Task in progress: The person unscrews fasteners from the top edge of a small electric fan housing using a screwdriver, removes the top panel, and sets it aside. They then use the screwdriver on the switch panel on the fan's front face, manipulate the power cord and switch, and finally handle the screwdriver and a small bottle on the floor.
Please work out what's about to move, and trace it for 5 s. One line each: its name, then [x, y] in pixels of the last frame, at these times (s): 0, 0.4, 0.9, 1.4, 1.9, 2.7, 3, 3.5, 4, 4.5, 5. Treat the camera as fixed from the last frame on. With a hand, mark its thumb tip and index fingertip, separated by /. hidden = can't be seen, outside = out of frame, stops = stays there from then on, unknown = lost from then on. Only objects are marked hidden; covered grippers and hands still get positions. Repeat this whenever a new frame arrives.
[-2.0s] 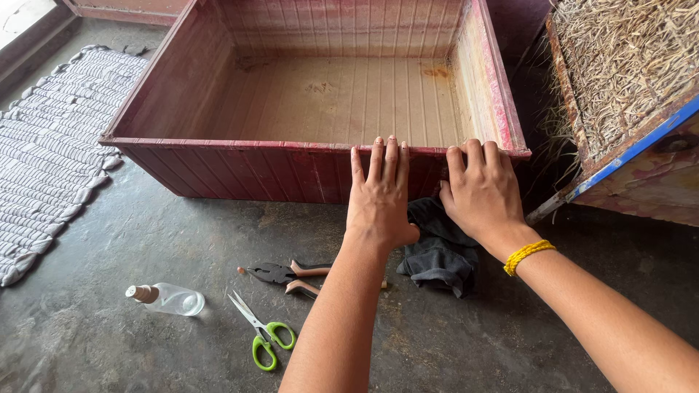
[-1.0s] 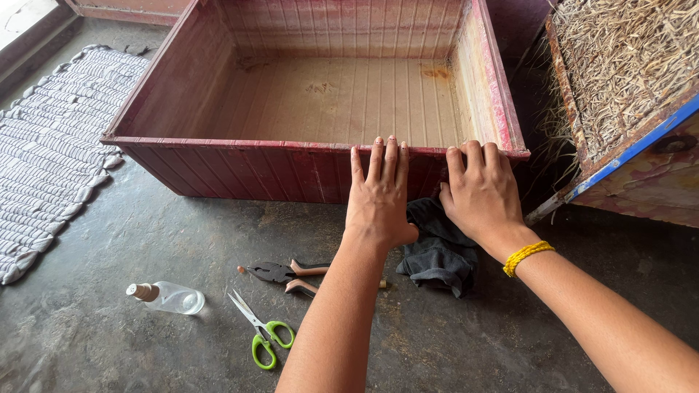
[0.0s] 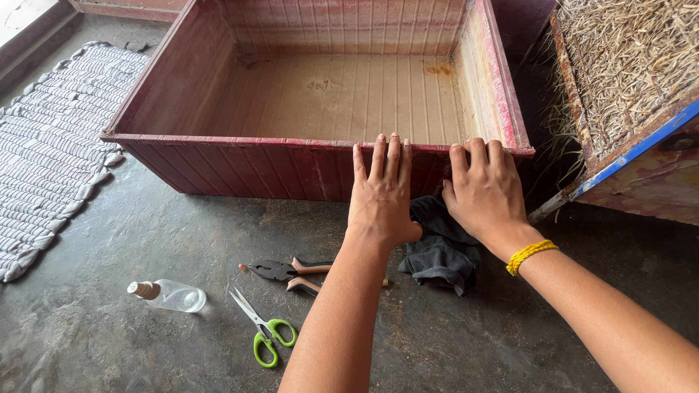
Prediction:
small red and amber screwdriver: [384, 283] [384, 283] [384, 283] [384, 283] [384, 283] [397, 181] [385, 144] outside hidden hidden hidden
left hand: [411, 229]/[404, 143] [409, 230]/[404, 143] [377, 233]/[365, 157] [182, 299]/[181, 261] [234, 257]/[240, 247] [288, 168]/[291, 160] [312, 134]/[311, 138] [639, 52]/[654, 32] unknown
right hand: [448, 183]/[459, 150] [449, 183]/[459, 150] [453, 178]/[462, 157] [395, 227]/[394, 215] [386, 284]/[374, 266] [416, 193]/[424, 191] [395, 161]/[389, 163] [678, 129]/[648, 113] unknown

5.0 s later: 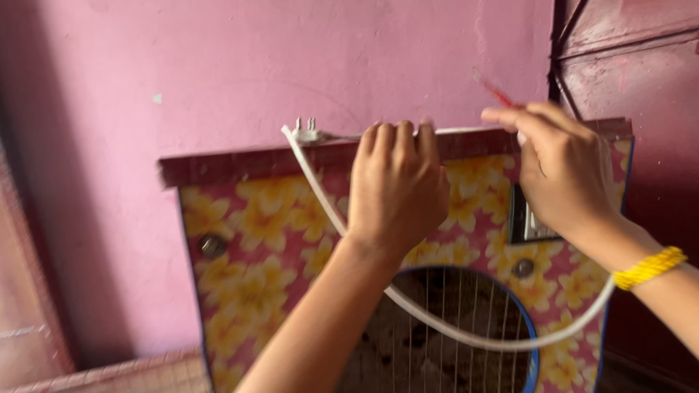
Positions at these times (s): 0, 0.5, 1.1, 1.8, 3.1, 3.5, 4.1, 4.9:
small red and amber screwdriver: [505, 99] [506, 102] outside outside hidden hidden outside outside
white power cord with plug: [421, 316] [371, 300] [456, 222] [474, 43] [445, 335] [631, 317] outside outside
left hand: [428, 160]/[419, 126] [265, 140]/[259, 135] outside [356, 90]/[348, 98] [436, 228]/[397, 189] [531, 336]/[519, 342] outside [559, 377]/[580, 352]
right hand: [524, 131]/[491, 119] [527, 133]/[489, 129] [495, 127]/[518, 26] outside [565, 29]/[544, 63] outside outside outside

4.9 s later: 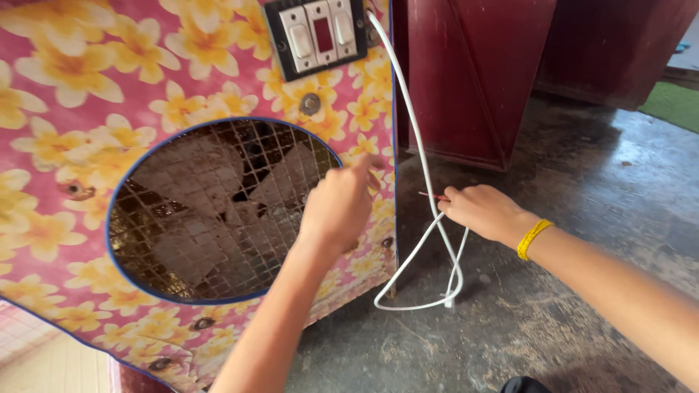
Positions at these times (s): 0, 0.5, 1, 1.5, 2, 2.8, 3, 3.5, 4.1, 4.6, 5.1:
small red and amber screwdriver: [441, 198] [407, 131] outside outside outside outside outside outside outside outside outside
white power cord with plug: [426, 235] [387, 118] stops
left hand: [359, 189]/[376, 165] [232, 26]/[248, 5] outside outside outside outside outside outside outside outside outside
right hand: [456, 209]/[451, 204] [436, 145]/[422, 138] outside outside outside outside outside outside outside outside outside

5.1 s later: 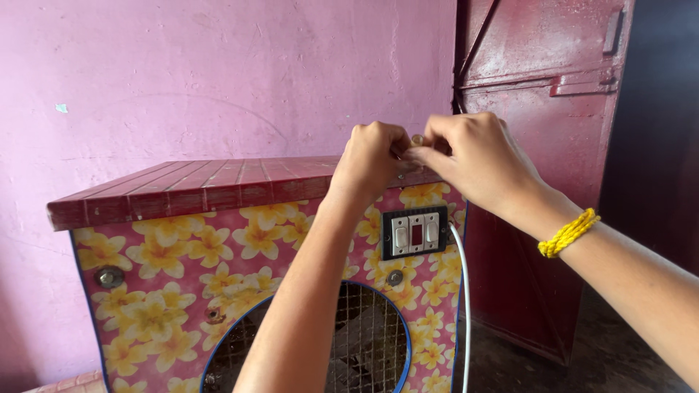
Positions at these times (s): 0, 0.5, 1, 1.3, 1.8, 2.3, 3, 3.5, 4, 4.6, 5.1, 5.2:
small red and amber screwdriver: [416, 143] [417, 142] [425, 154] [429, 156] [433, 155] [429, 158] [433, 154] [438, 154] [437, 158] [439, 158] [421, 162] [423, 160]
left hand: [428, 153]/[422, 138] [420, 152]/[416, 143] [441, 152]/[431, 139] [439, 161]/[427, 152] [443, 160]/[431, 148] [439, 163]/[426, 148] [438, 156]/[429, 141] [431, 162]/[431, 144] [431, 159]/[430, 146] [441, 162]/[428, 147] [434, 164]/[418, 147] [433, 163]/[421, 145]
right hand: [421, 154]/[425, 150] [417, 146]/[422, 141] [440, 145]/[428, 145] [439, 153]/[434, 146] [447, 157]/[438, 147] [430, 157]/[434, 150] [437, 147]/[431, 143] [452, 149]/[436, 144] [451, 151]/[436, 143] [446, 158]/[439, 150] [432, 155]/[429, 152] [432, 153]/[425, 150]

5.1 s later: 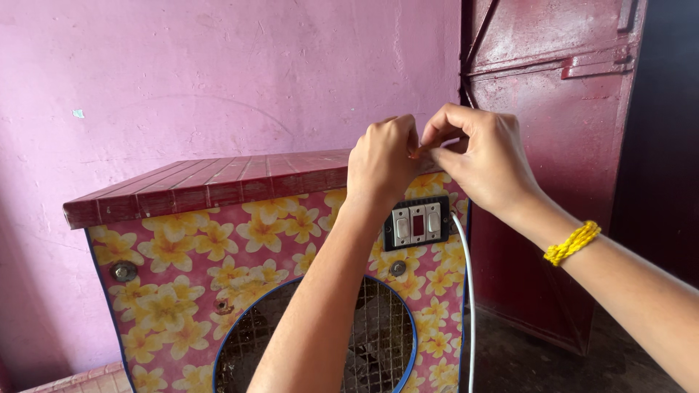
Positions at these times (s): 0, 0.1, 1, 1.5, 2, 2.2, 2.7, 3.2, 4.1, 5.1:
left hand: [433, 154]/[417, 138] [432, 153]/[420, 136] [378, 179]/[369, 153] [374, 186]/[374, 160] [372, 186]/[373, 160] [367, 186]/[373, 159] stops
right hand: [431, 145]/[427, 142] [431, 143]/[422, 141] [423, 157]/[424, 157] [407, 170]/[415, 169] [413, 172]/[422, 165] [411, 169]/[417, 169] [405, 173]/[416, 166] [401, 168]/[417, 170] [402, 166]/[417, 175] [409, 170]/[413, 159]

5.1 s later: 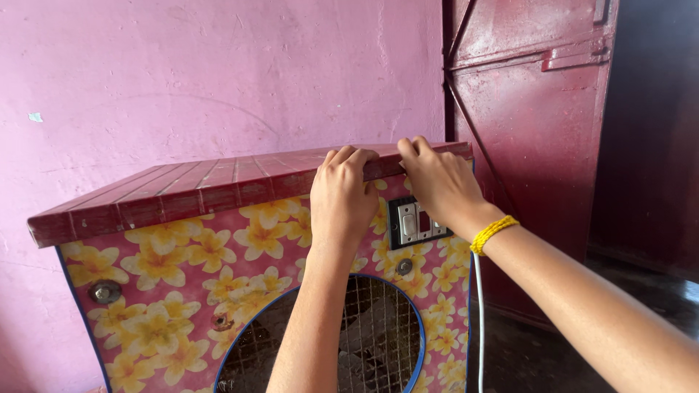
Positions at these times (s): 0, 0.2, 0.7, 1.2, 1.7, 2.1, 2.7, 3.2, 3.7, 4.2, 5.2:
small red and amber screwdriver: hidden hidden [570, 318] outside outside outside hidden hidden hidden hidden hidden
maroon ribbed metal top panel: [253, 176] [253, 176] [253, 176] [253, 176] [253, 176] [253, 176] [253, 176] [253, 176] [278, 172] [284, 170] [288, 138]
left hand: [364, 185]/[373, 158] [363, 185]/[371, 157] [456, 267]/[462, 236] outside outside outside [432, 333]/[434, 318] [278, 270]/[274, 258] [196, 220]/[157, 184] [170, 211]/[161, 188] [120, 138]/[127, 133]
right hand: [408, 165]/[411, 153] [418, 166]/[425, 160] [493, 250]/[495, 260] outside outside outside [500, 274]/[492, 267] [413, 212]/[409, 209] [426, 177]/[428, 162] [407, 168]/[409, 148] [388, 118]/[373, 115]

